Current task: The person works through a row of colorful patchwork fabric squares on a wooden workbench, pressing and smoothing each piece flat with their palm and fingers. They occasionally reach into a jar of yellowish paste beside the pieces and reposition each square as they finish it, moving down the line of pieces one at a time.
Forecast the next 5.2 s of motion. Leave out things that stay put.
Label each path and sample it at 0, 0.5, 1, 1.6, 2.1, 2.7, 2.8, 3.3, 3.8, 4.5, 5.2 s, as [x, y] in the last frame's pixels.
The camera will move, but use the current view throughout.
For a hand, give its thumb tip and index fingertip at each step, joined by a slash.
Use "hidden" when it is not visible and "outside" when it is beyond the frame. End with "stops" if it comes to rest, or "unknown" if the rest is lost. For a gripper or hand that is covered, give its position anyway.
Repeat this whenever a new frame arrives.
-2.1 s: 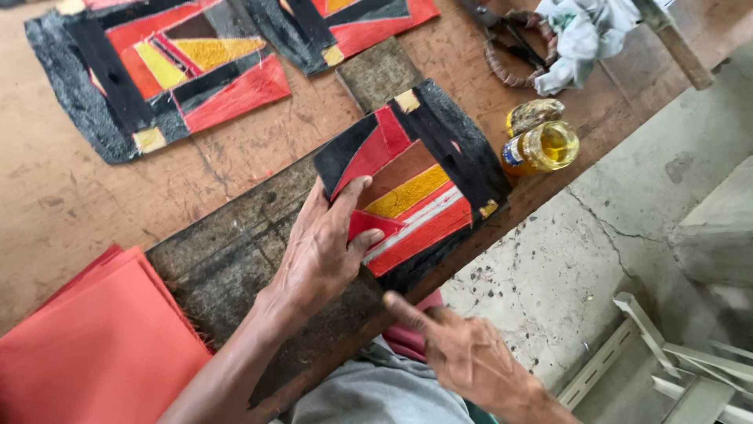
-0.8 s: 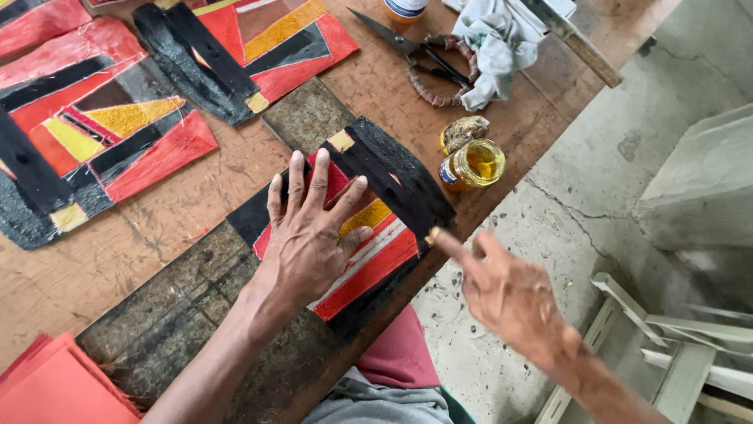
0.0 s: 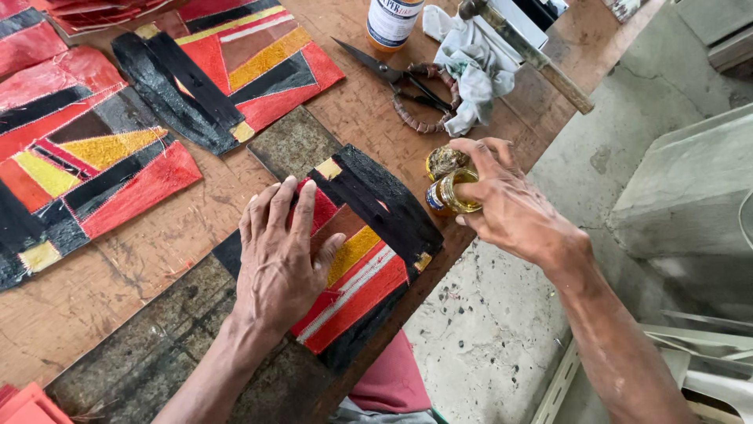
red, yellow and black patchwork panel with white stripe: [337, 252] [338, 251] [338, 250] [339, 249] [341, 248] [342, 245] [342, 244] [337, 248] [335, 254] [334, 251] [307, 225]
left hand: [341, 237]/[307, 184] [339, 238]/[309, 177] [340, 237]/[308, 177] [341, 234]/[310, 175] [344, 232]/[311, 174] [346, 233]/[314, 176] [344, 234]/[314, 177] [340, 235]/[309, 177] [336, 240]/[310, 183] [338, 239]/[314, 190] [280, 260]/[281, 234]
right hand: [460, 229]/[461, 207] [524, 303]/[533, 215] [436, 325]/[419, 261] [399, 351]/[378, 273] [389, 364]/[340, 322] [407, 363]/[361, 316] [415, 352]/[379, 312] [438, 298]/[420, 247] [428, 313]/[406, 271] [410, 336]/[376, 291] [458, 230]/[448, 198]

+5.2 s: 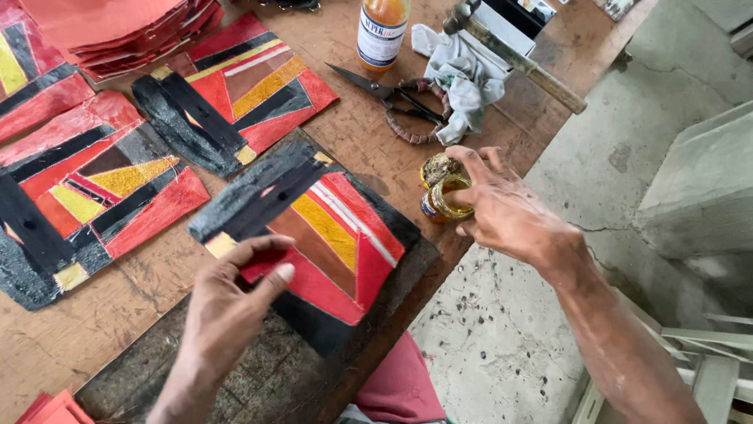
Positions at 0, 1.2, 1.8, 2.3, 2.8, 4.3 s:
red, yellow and black patchwork panel with white stripe: [311, 239] [336, 252] [343, 248] [342, 249] [345, 247] [337, 251]
left hand: [286, 274]/[287, 249] [325, 305]/[302, 254] [327, 302]/[305, 252] [326, 300]/[304, 250] [329, 299]/[304, 252] [329, 251]/[273, 176]
right hand: [460, 237]/[448, 206] [439, 330]/[427, 261] [399, 415]/[361, 348] [440, 318]/[426, 244] [420, 375]/[361, 335] [471, 234]/[466, 214]

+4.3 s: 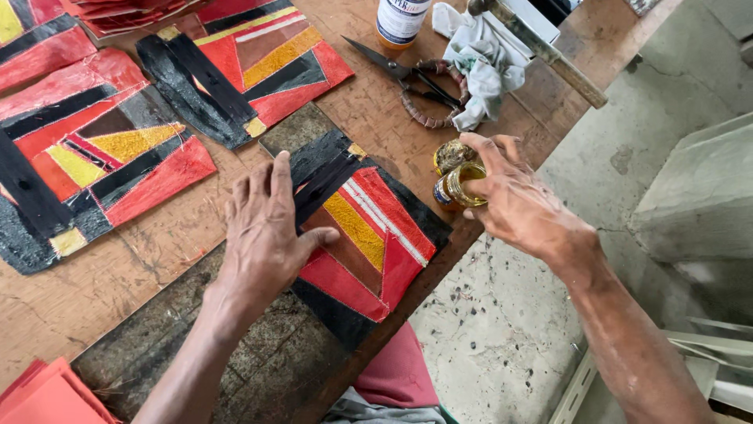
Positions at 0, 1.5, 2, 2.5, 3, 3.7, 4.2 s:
right hand: [479, 224]/[475, 203] [405, 357]/[365, 295] [440, 324]/[411, 267] [433, 341]/[396, 287] [491, 256]/[490, 201] [513, 235]/[516, 198] [428, 319]/[408, 250]

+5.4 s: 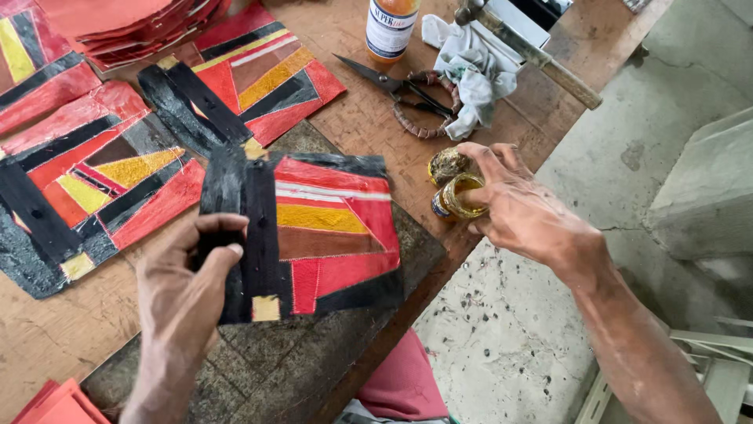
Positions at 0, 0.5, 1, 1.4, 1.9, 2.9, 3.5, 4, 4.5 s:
red, yellow and black patchwork panel with white stripe: [300, 233] [336, 240] [339, 252] stops
left hand: [237, 249]/[242, 221] [312, 305]/[295, 265] [323, 325]/[296, 278] [323, 327]/[294, 281] [328, 323]/[296, 278] [316, 319]/[301, 279] [335, 252]/[297, 186] [338, 245]/[310, 179] [333, 247]/[318, 198]
right hand: [488, 231]/[460, 163] [499, 244]/[494, 206] [476, 328]/[467, 249] [450, 332]/[444, 260] [409, 379]/[382, 315] [446, 327]/[441, 286] [472, 234]/[464, 208] [605, 268]/[661, 203] [447, 341]/[419, 260]

